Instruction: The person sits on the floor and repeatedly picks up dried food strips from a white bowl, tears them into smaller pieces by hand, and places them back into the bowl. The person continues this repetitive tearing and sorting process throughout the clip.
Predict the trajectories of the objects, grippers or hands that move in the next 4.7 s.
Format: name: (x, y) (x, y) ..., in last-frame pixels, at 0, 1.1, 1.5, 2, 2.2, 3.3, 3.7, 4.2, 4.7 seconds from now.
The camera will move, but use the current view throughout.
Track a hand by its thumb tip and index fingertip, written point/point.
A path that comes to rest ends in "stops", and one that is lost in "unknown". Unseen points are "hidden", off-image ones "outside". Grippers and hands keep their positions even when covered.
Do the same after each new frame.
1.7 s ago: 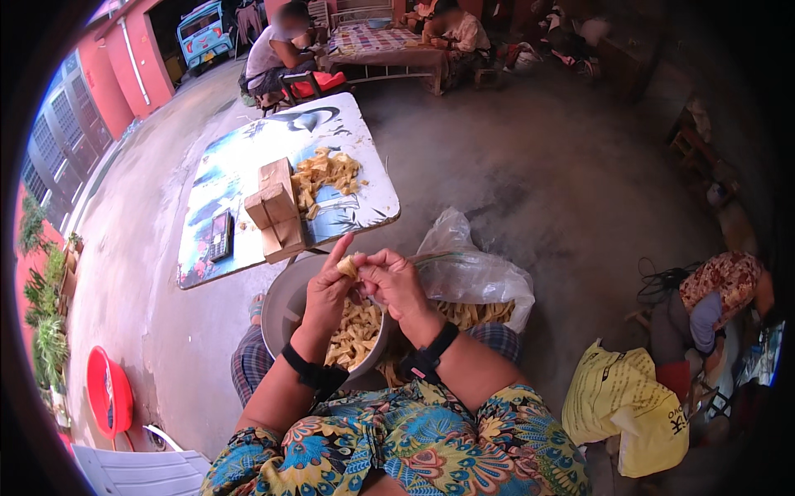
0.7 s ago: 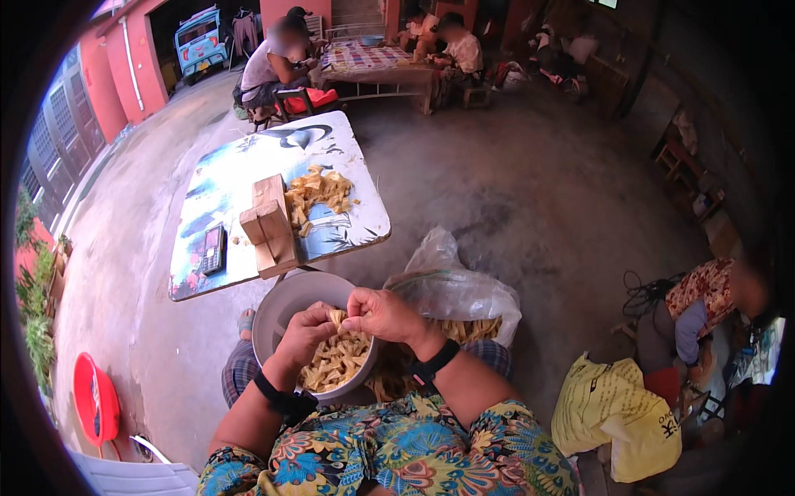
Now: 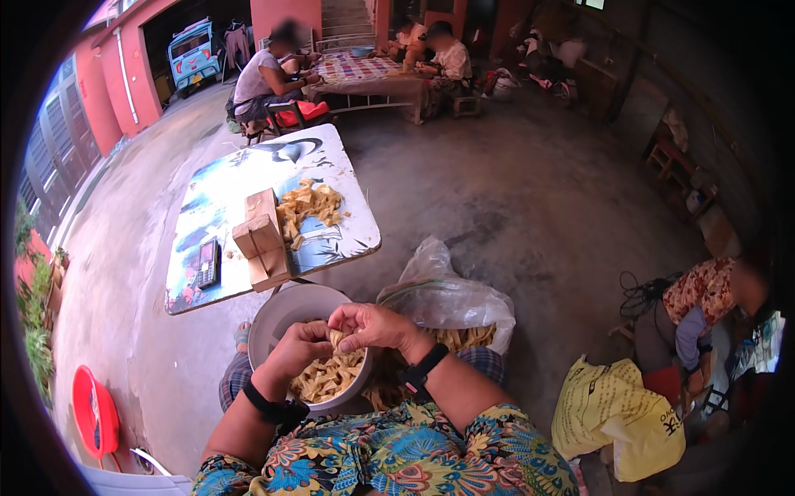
yellow dried food strip: (335, 336) (325, 331) (332, 328) (278, 280) (264, 261) (290, 329) hidden hidden hidden
bunch of long yellow dried food strips: (462, 337) (462, 337) (462, 337) (462, 337) (462, 337) (462, 337) (462, 337) (414, 338) (435, 322)
left hand: (336, 349)/(340, 346) (314, 345)/(325, 334) (326, 325)/(321, 324) (265, 284)/(261, 286) (255, 264)/(250, 266) (283, 334)/(290, 326) (319, 362)/(324, 358) (334, 385)/(338, 381) (338, 382)/(342, 377)
right hand: (337, 349)/(332, 328) (345, 307)/(351, 303) (336, 332)/(341, 331) (292, 276)/(296, 274) (275, 256)/(279, 254) (396, 293)/(390, 292) (406, 376)/(402, 371) (378, 385)/(378, 378) (483, 292)/(481, 288)

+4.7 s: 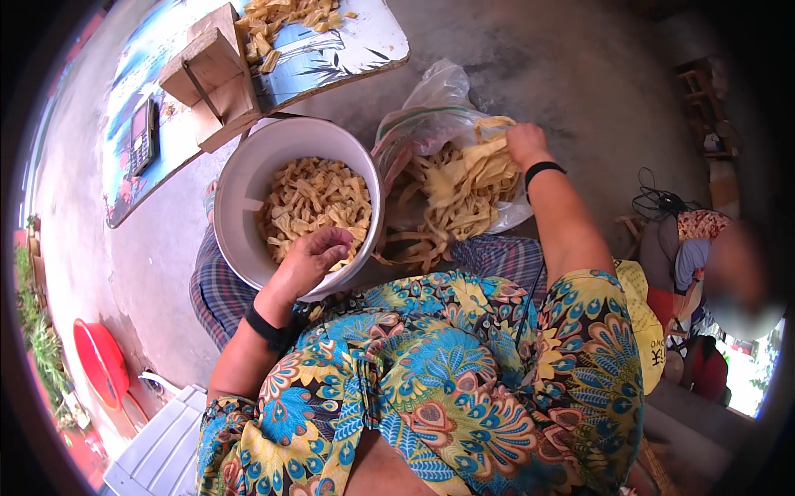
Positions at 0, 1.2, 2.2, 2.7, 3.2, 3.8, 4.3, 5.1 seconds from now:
bunch of long yellow dried food strips: (472, 174) (627, 56) (536, 81) (468, 173) stops
long yellow dried food strip: hidden hidden (414, 104) (391, 98) (300, 137) (319, 136) (278, 131) (283, 143)
left hand: (345, 250)/(349, 242) (357, 207)/(367, 201) (408, 83)/(419, 95) (369, 100)/(394, 74) (275, 169)/(292, 161) (282, 185)/(303, 173) (280, 180)/(284, 102) (285, 149)/(292, 124)

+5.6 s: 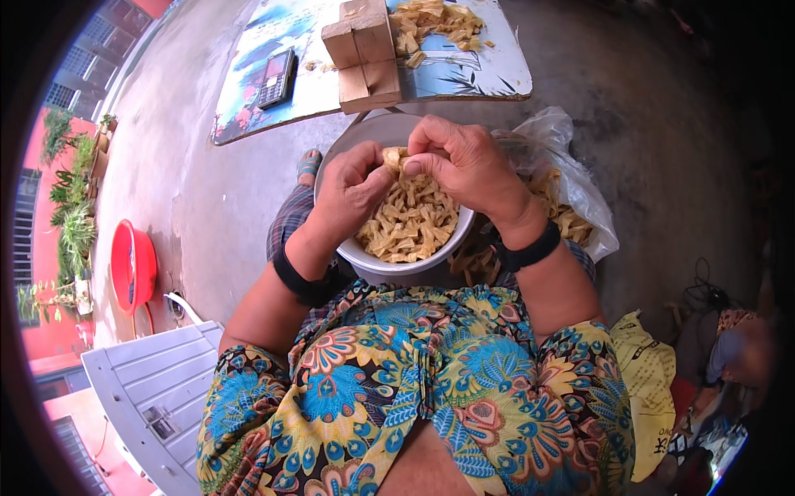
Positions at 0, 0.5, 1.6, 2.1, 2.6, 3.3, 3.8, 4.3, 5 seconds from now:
long yellow dried food strip: (394, 159) (389, 171) (449, 70) (473, 93) (476, 98) (420, 144) (422, 115) (393, 114) (396, 143)
left hand: (388, 171)/(388, 176) (363, 185)/(387, 177) (341, 102)/(355, 113) (392, 186)/(379, 189) (404, 178)/(406, 186) (407, 157)/(428, 118) (379, 160)/(410, 132) (390, 125)/(406, 101) (384, 152)/(385, 150)
right hand: (410, 161)/(420, 150) (420, 145)/(427, 147) (452, 69)/(455, 71) (480, 90)/(481, 87) (483, 95)/(486, 92) (424, 146)/(426, 145) (450, 106)/(451, 105) (401, 152)/(394, 142) (419, 157)/(424, 140)

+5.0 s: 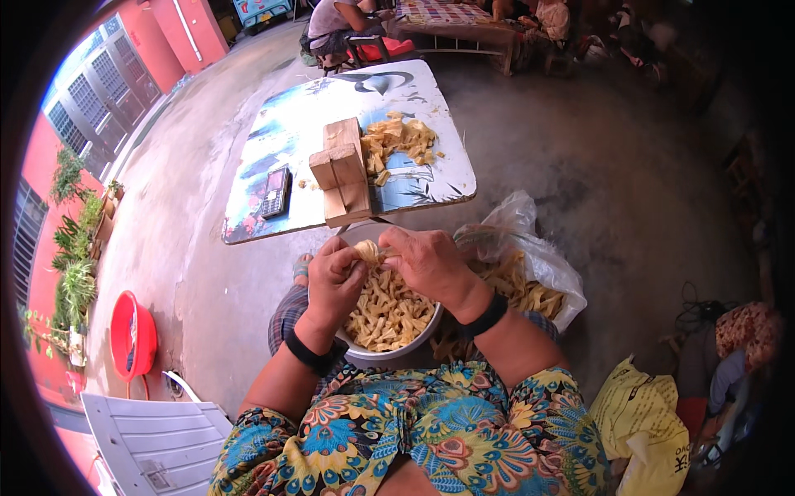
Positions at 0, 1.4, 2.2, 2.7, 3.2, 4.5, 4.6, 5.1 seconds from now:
long yellow dried food strip: (369, 252) (351, 195) (383, 207) (365, 219) (371, 225) (379, 248) (376, 251) (349, 192)
left hand: (362, 259)/(362, 257) (337, 194)/(334, 198) (348, 250)/(372, 216) (357, 224)/(367, 203) (366, 230)/(379, 220) (366, 250)/(370, 247) (365, 248)/(362, 247) (334, 197)/(330, 198)
right hand: (387, 261)/(389, 248) (368, 187)/(375, 187) (409, 206)/(405, 193) (382, 230)/(377, 225) (380, 236)/(383, 228) (386, 248)/(392, 243) (385, 247)/(391, 242) (367, 188)/(373, 188)

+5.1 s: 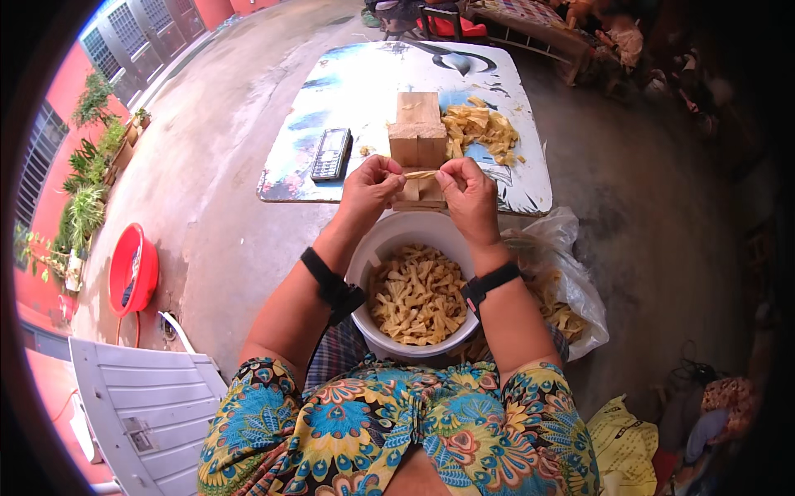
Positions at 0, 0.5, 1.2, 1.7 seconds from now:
long yellow dried food strip: (421, 175) (451, 226) (454, 214) (443, 219)
left hand: (403, 176)/(398, 176) (422, 226)/(446, 199) (440, 235)/(461, 198) (434, 219)/(446, 208)
right hand: (442, 176)/(447, 177) (460, 230)/(460, 223) (451, 247)/(443, 244) (449, 223)/(450, 223)

